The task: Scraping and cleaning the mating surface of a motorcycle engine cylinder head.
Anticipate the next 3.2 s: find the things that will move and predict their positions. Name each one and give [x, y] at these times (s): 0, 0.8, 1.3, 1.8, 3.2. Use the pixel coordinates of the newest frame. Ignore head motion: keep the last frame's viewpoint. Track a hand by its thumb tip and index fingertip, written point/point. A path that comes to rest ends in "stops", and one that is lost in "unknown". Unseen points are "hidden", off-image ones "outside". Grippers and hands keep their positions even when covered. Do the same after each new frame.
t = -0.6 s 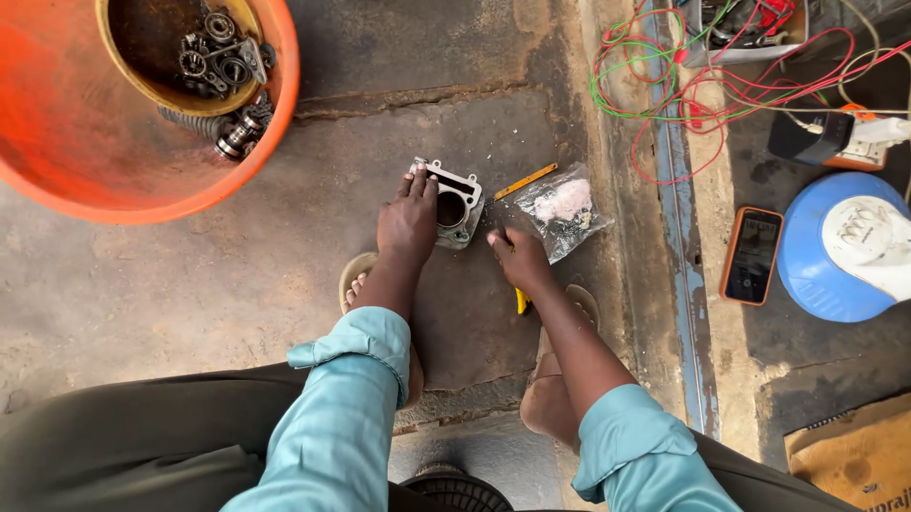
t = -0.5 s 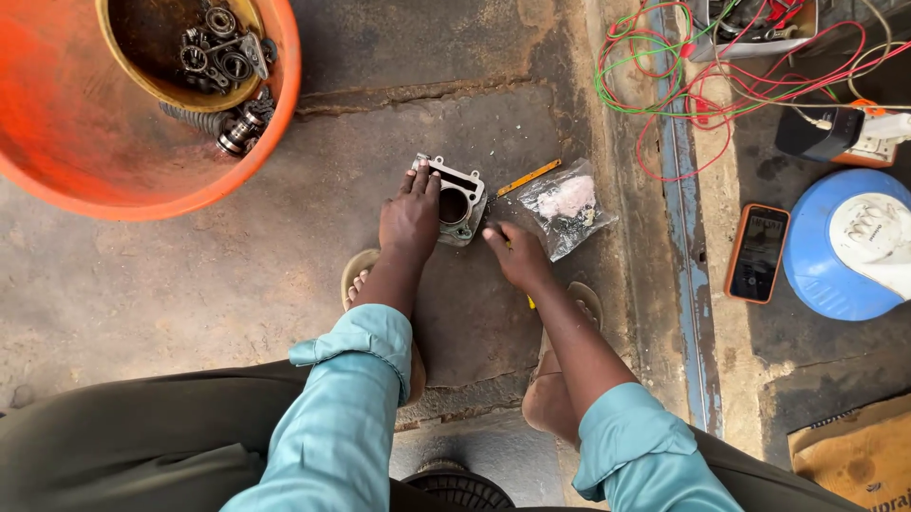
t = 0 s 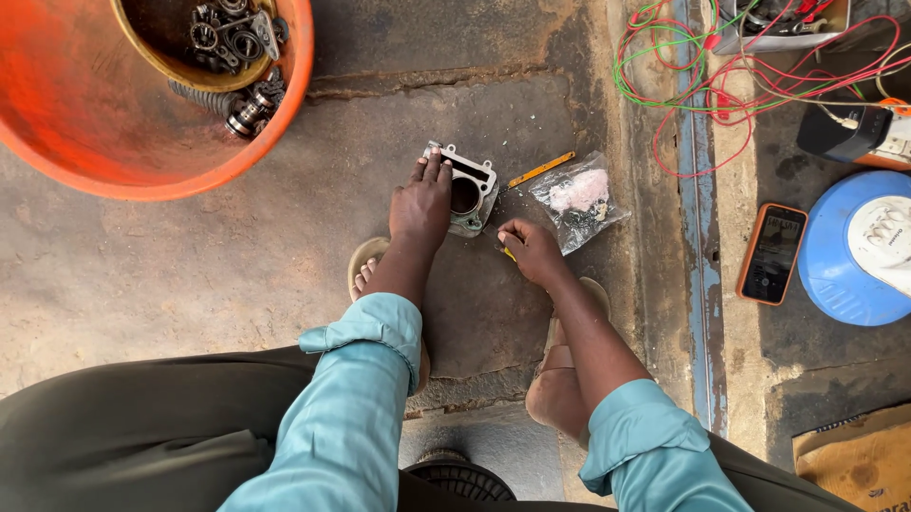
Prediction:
yellow-handled scraper knife: [521, 265] [530, 245] stops
right hand: [499, 236]/[499, 234] [490, 217]/[493, 205] stops

